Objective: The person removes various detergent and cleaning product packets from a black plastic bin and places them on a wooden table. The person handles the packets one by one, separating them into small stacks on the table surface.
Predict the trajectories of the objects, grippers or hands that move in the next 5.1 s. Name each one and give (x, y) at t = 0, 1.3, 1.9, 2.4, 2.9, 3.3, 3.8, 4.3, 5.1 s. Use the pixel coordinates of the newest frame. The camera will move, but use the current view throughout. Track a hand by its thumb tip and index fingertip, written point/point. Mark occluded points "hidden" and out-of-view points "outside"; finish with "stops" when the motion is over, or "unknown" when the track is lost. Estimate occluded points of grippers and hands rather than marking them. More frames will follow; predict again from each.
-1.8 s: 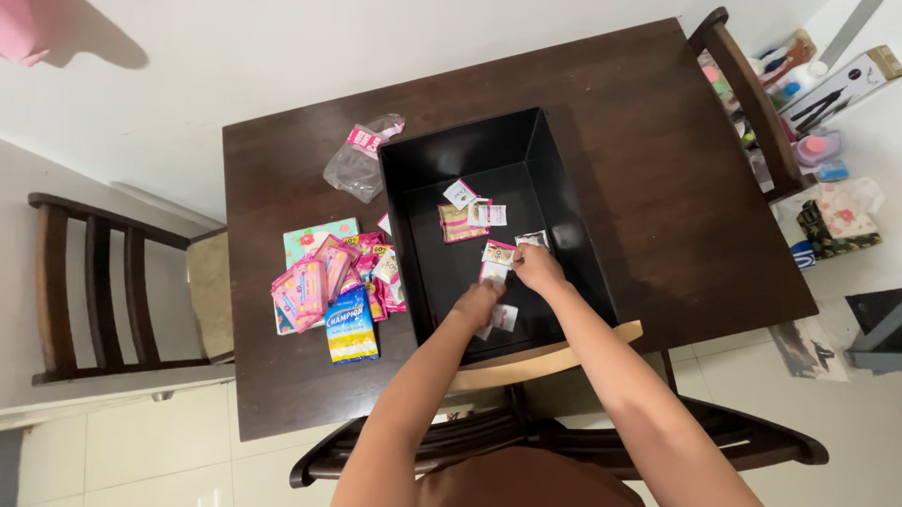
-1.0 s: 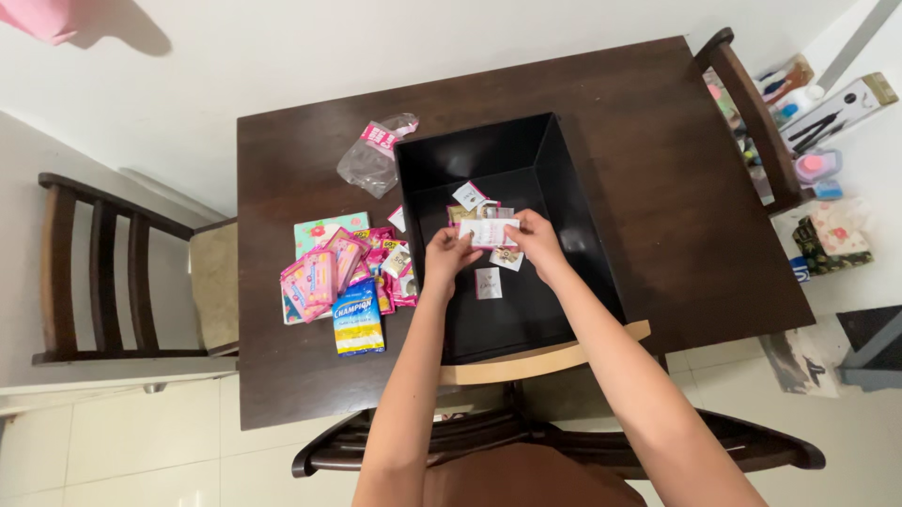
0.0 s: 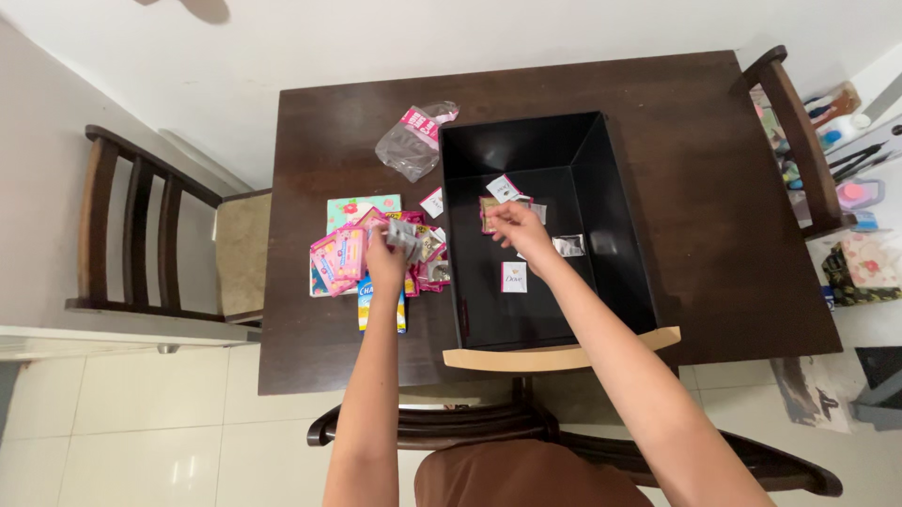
white twin sachet strip: (403, 237) (424, 243) (424, 243) (424, 243) (424, 243) (424, 243) (424, 243) (424, 243) hidden
white Dove sachet: (514, 277) (516, 278) (513, 269) (503, 230) (409, 189) (401, 243) hidden hidden hidden
white and gold sachet with pink edge: hidden (530, 251) (531, 270) (519, 221) (429, 187) (409, 241) (421, 290) stops
silvery white sachet: (568, 245) (568, 245) (568, 245) (568, 245) (568, 245) (568, 245) (568, 245) (560, 249) (547, 254)
left hand: (398, 246)/(389, 229) (512, 276)/(512, 248) (511, 279)/(509, 260) (493, 215)/(503, 215) (421, 190)/(408, 190) (402, 253)/(393, 239) (413, 210)/(405, 187) (522, 229)/(520, 206) (514, 249)/(513, 226)
right hand: (492, 219)/(488, 216) (537, 260)/(533, 237) (542, 264)/(543, 255) (527, 221)/(530, 216) (497, 207)/(499, 210) (500, 222)/(501, 223) (515, 230)/(515, 231) (542, 242)/(544, 240) (562, 270)/(557, 240)

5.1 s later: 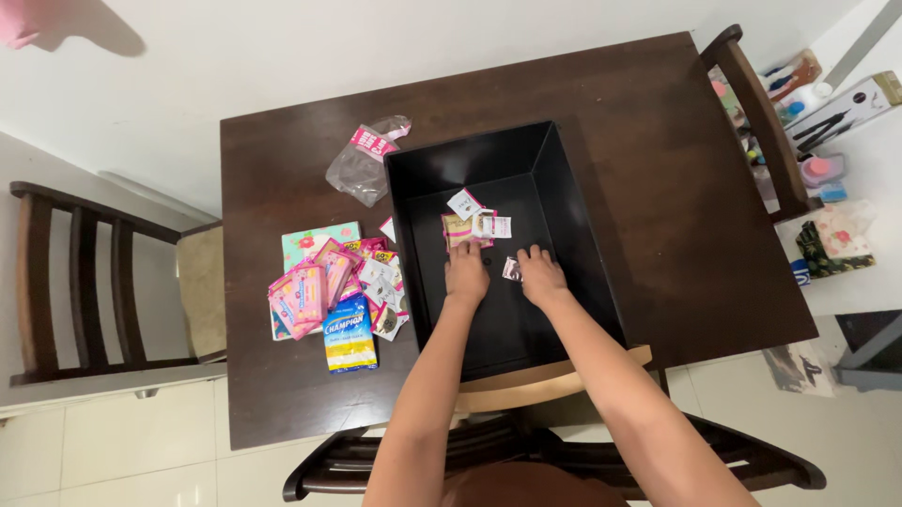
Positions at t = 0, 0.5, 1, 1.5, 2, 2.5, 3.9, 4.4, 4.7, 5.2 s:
silvery white sachet: (513, 269) (517, 259) (515, 257) (507, 280) (492, 249) (427, 235) (355, 289) stops
white printed sachet: (496, 227) (495, 228) (501, 270) (498, 289) (471, 261) (403, 234) (383, 294) stops
white sachet with pink edge: (464, 204) (464, 204) (464, 204) (464, 204) (464, 204) (464, 204) (464, 204) (464, 204) (472, 212) (487, 236)
white and gold sachet with pink edge: (481, 223) (481, 223) (481, 223) (481, 223) (481, 223) (481, 223) (481, 223) (481, 223) (481, 223) (498, 266)
pink and gold packet: (459, 232) (459, 232) (459, 232) (459, 232) (459, 232) (459, 232) (459, 232) (478, 236) (469, 236) (470, 244)
left hand: (479, 267)/(476, 243) (499, 268)/(500, 228) (491, 275)/(493, 262) (496, 294)/(487, 269) (464, 250)/(465, 247) (420, 239)/(410, 236) (441, 220)/(445, 205) (476, 248)/(475, 216) (489, 259)/(486, 228) (474, 243)/(477, 229)
right hand: (530, 284)/(522, 253) (525, 272)/(526, 259) (525, 273)/(525, 262) (515, 283)/(511, 282) (504, 251)/(502, 247) (460, 249)/(460, 251) (505, 260)/(503, 259) (510, 260)/(510, 257) (512, 267)/(513, 261) (515, 272)/(516, 265)

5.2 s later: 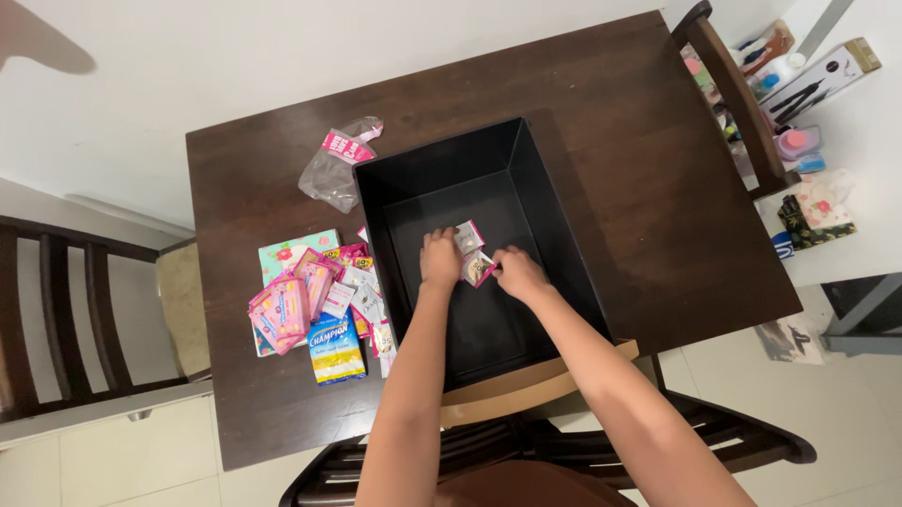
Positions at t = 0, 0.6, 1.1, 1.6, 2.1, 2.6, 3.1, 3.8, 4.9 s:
white sachet with pink edge: (467, 237) (467, 249) (451, 238) (449, 239) (403, 231) (294, 261) (331, 295) (356, 317) (356, 317)
white and gold sachet with pink edge: (479, 268) (495, 279) (485, 247) (472, 243) (431, 232) (316, 266) (336, 301) hidden hidden
pink and gold packet: (450, 247) (452, 257) (445, 272) (445, 272) (445, 272) (445, 272) (445, 272) (445, 272) (466, 258)
left hand: (453, 245)/(456, 231) (468, 257)/(453, 240) (449, 239)/(444, 242) (451, 253)/(443, 239) (415, 242)/(411, 235) (302, 272)/(280, 266) (318, 300)/(315, 290) (378, 244)/(381, 226) (457, 263)/(444, 259)
right hand: (496, 272)/(497, 265) (506, 288)/(494, 266) (486, 247)/(484, 242) (470, 245)/(467, 239) (426, 238)/(421, 231) (418, 245)/(411, 243) (452, 256)/(444, 257) (489, 257)/(483, 254) (473, 266)/(476, 259)

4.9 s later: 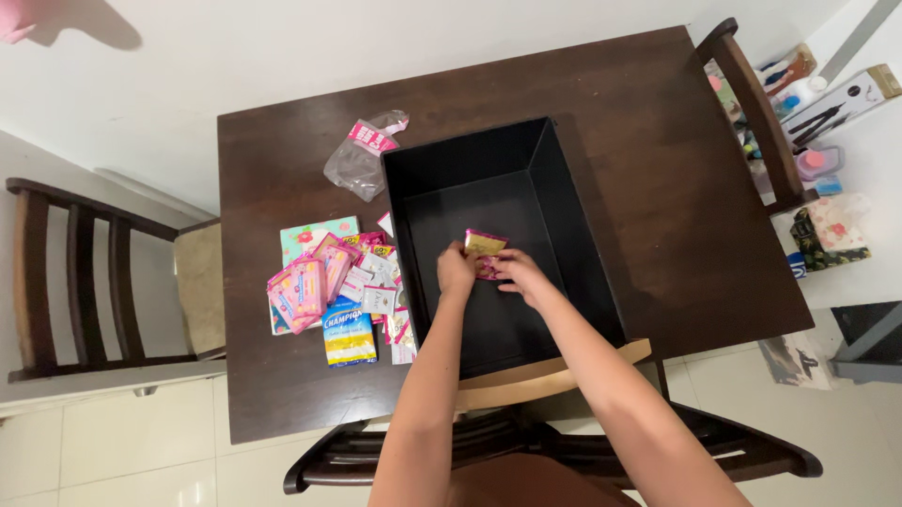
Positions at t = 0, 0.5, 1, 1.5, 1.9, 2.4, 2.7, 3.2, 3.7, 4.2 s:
pink and gold packet: (485, 253) (447, 209) (340, 260) (368, 298) (380, 333) stops
left hand: (477, 257)/(465, 252) (431, 221)/(424, 216) (333, 274)/(315, 271) (325, 285)/(312, 266) (461, 274)/(462, 273) (454, 318)/(445, 321) (454, 325)/(445, 328) (456, 335)/(449, 338) (466, 292)/(464, 290) (347, 261)/(344, 277)
right hand: (493, 261)/(495, 255) (492, 253)/(488, 250) (469, 252)/(462, 255) (469, 258)/(463, 260) (483, 255)/(475, 256) (499, 258)/(492, 259) (502, 259)/(495, 260) (502, 261)/(496, 263) (502, 264)/(496, 264) (493, 254)/(487, 254)

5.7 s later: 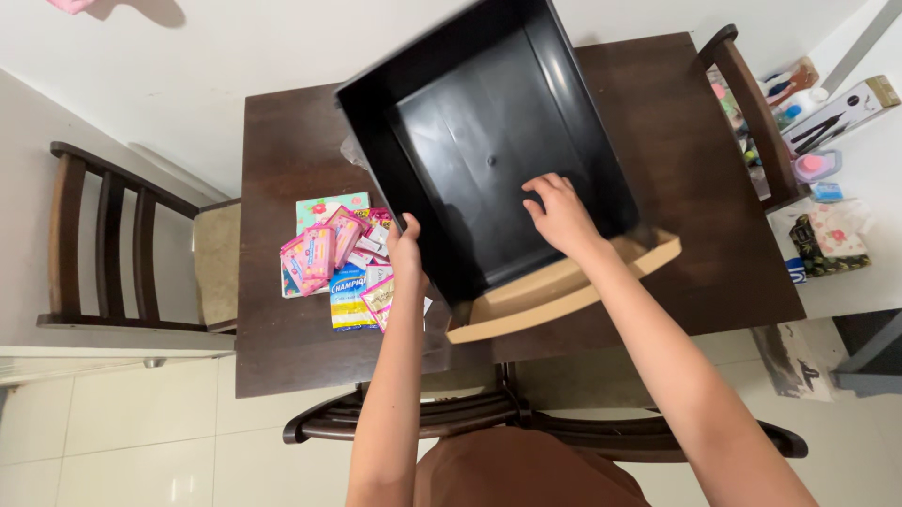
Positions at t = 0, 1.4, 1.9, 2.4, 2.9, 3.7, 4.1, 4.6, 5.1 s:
black plastic bin with tan front: (493, 166) (510, 181) (522, 194) (520, 192) (522, 194) (488, 179) (492, 180) stops
left hand: (411, 212)/(416, 220) (418, 230)/(422, 227) (425, 228)/(428, 223) (428, 231)/(430, 233) (426, 226)/(422, 212) (409, 219)/(401, 204) (412, 222)/(403, 206) stops
right hand: (527, 203)/(527, 189) (484, 172)/(483, 131) (451, 245)/(429, 204) (480, 153)/(501, 107) (451, 218)/(422, 183) (544, 247)/(542, 244) (486, 258)/(475, 257) (460, 268)/(448, 264) (446, 271)/(440, 262)

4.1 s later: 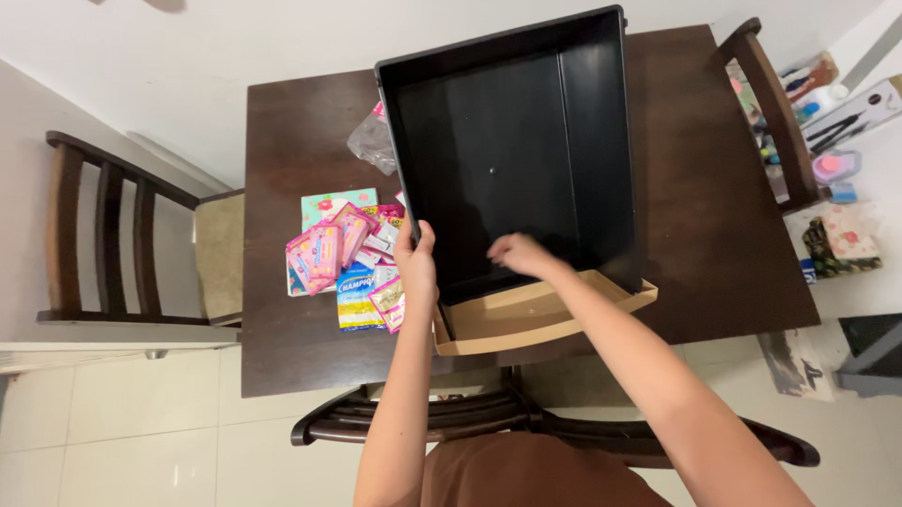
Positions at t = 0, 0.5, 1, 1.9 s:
right hand: (500, 256)/(488, 255) (472, 266)/(460, 261) (458, 269)/(452, 260) (463, 286)/(461, 279)

